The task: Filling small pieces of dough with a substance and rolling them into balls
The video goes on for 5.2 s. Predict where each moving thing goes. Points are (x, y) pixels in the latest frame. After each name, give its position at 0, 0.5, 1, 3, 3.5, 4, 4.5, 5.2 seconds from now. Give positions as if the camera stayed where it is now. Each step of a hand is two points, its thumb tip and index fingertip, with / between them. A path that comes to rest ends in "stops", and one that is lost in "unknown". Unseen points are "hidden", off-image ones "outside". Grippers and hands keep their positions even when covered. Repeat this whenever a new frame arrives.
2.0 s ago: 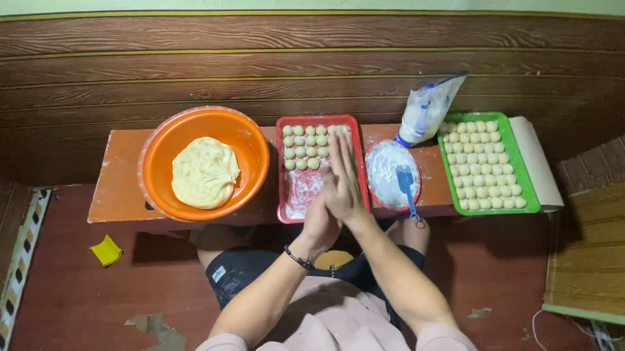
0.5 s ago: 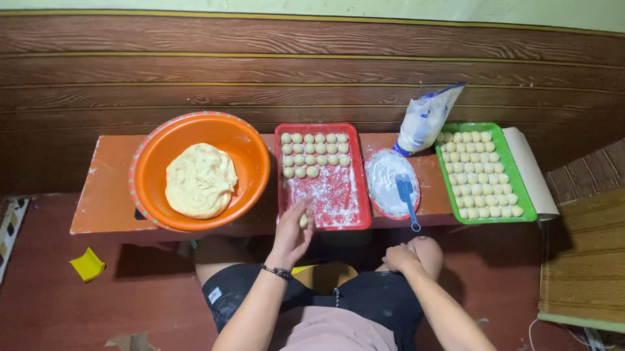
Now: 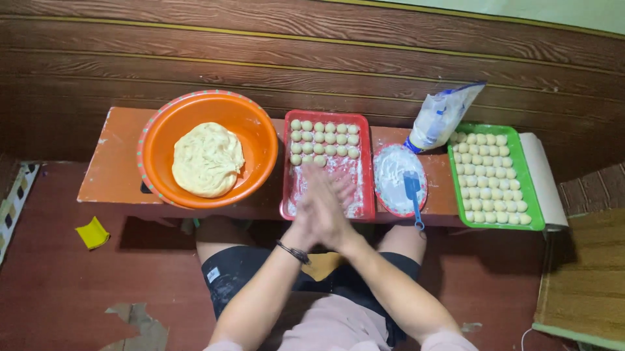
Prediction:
left hand: (312, 195)/(339, 170) (314, 186)/(331, 175) (308, 165)/(329, 155) (306, 158)/(328, 152) (316, 171)/(349, 173) (322, 163)/(334, 163) (318, 154)/(331, 152) (244, 133)/(249, 128)
right hand: (300, 204)/(300, 167) (312, 173)/(321, 144) (304, 207)/(300, 174) (306, 175)/(306, 150) (302, 180)/(304, 148) (323, 161)/(325, 133) (332, 166)/(334, 148) (332, 169)/(334, 158)

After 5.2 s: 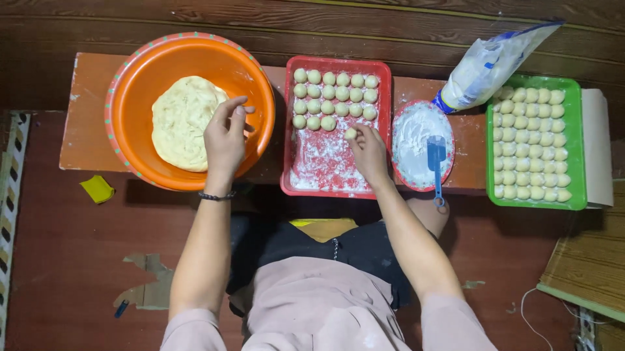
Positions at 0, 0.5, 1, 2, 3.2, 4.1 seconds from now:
small round dough ball: (351, 134) (339, 124) stops
small round dough ball: (328, 123) (328, 123) (326, 122) (350, 122) hidden (325, 170)
left hand: (240, 109)/(246, 101) (243, 114)/(251, 108) (243, 114)/(250, 109) (239, 109)/(246, 103) (315, 146)/(340, 138) (319, 152)/(339, 148)
right hand: (350, 140)/(353, 127) (338, 131)/(341, 117) (326, 125)/(326, 114) (361, 110)/(345, 116) (299, 194)/(297, 149) (359, 133)/(354, 106)

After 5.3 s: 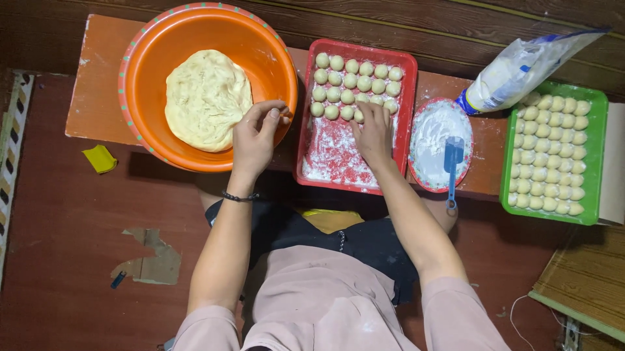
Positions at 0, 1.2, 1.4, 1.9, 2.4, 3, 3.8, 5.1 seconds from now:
small piece of pale dough: hidden hidden hidden hidden hidden hidden (224, 104) (389, 151)
left hand: (275, 111)/(284, 104) (271, 111)/(279, 105) (270, 111)/(279, 105) (270, 109)/(279, 104) (254, 104)/(267, 100) (189, 101)/(185, 71) (226, 114)/(228, 106) (286, 119)/(284, 101)
right hand: (350, 122)/(355, 104) (349, 123)/(353, 105) (356, 122)/(359, 109) (343, 125)/(348, 107) (331, 111)/(335, 90) (220, 127)/(236, 102) (217, 114)/(217, 104) (401, 127)/(392, 155)

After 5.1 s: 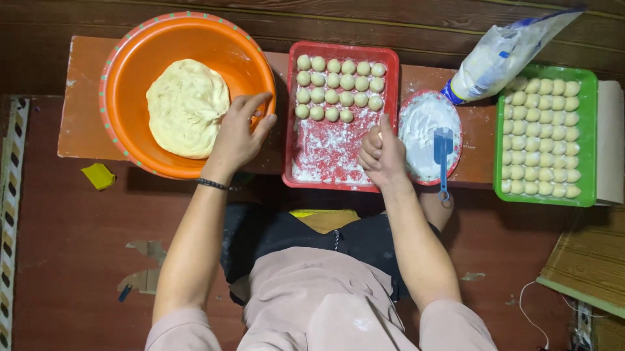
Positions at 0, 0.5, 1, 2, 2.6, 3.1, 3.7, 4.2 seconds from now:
small piece of pale dough: (377, 142) (371, 153) (348, 161) (355, 170) (353, 160) (356, 160) (350, 160) (355, 157)
left hand: (270, 117)/(268, 100) (273, 121)/(275, 103) (357, 172)/(358, 155) (358, 178)/(362, 163) (347, 154)/(357, 146) (350, 157)/(356, 144) (353, 173)/(350, 160) (351, 172)/(354, 166)
right hand: (387, 117)/(381, 146) (375, 138)/(371, 143) (368, 154)/(354, 141) (360, 156)/(347, 151) (349, 175)/(344, 163) (363, 172)/(354, 163) (356, 164)/(358, 156) (360, 140)/(346, 141)

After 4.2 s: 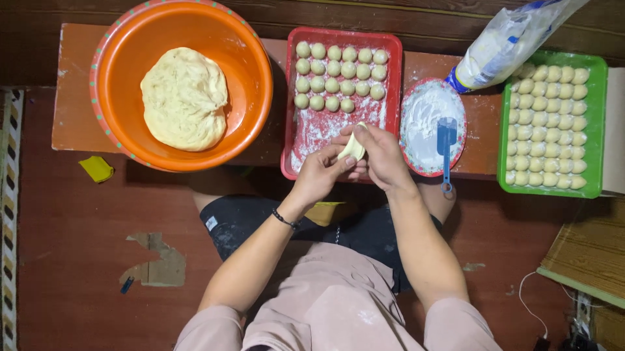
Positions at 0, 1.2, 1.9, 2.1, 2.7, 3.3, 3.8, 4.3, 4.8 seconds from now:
small piece of pale dough: (353, 145) (344, 151) (345, 149) (343, 154) (345, 148) (343, 148) (353, 156) (354, 150) (327, 144)
left hand: (350, 161)/(353, 155) (344, 152)/(350, 149) (348, 154)/(346, 157) (344, 162)/(339, 161) (337, 152)/(342, 139) (344, 157)/(337, 145) (356, 165)/(359, 160) (346, 157)/(355, 156) (328, 145)/(333, 141)
right hand: (358, 128)/(344, 129) (354, 150)/(347, 127) (354, 146)/(344, 135) (354, 157)/(347, 150) (358, 146)/(351, 136) (348, 150)/(351, 126) (353, 144)/(341, 137) (353, 141)/(345, 126) (337, 173)/(334, 132)

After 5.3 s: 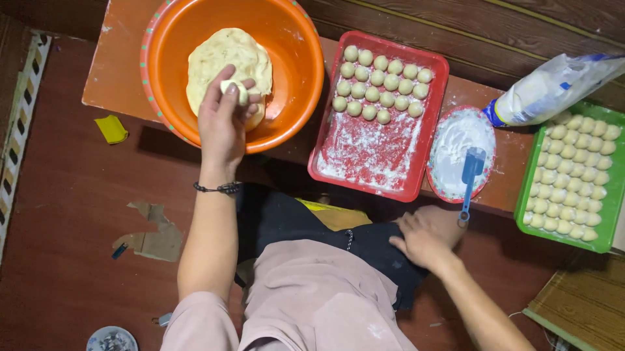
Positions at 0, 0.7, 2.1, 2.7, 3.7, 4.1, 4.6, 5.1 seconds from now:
small piece of pale dough: (235, 93) (224, 87) (229, 78) (250, 94) (388, 175) stops
left hand: (232, 88)/(230, 70) (222, 80)/(222, 69) (205, 75)/(216, 59) (252, 89)/(252, 75) (385, 181)/(389, 169) (391, 186)/(394, 179) (390, 178)/(396, 174) (388, 179)/(394, 173)
right hand: (391, 240)/(393, 224) (303, 151)/(300, 140) (238, 79)/(235, 64) (266, 104)/(265, 81) (385, 176)/(389, 162) (397, 181)/(389, 158) (400, 168)/(387, 149) (406, 165)/(381, 153)

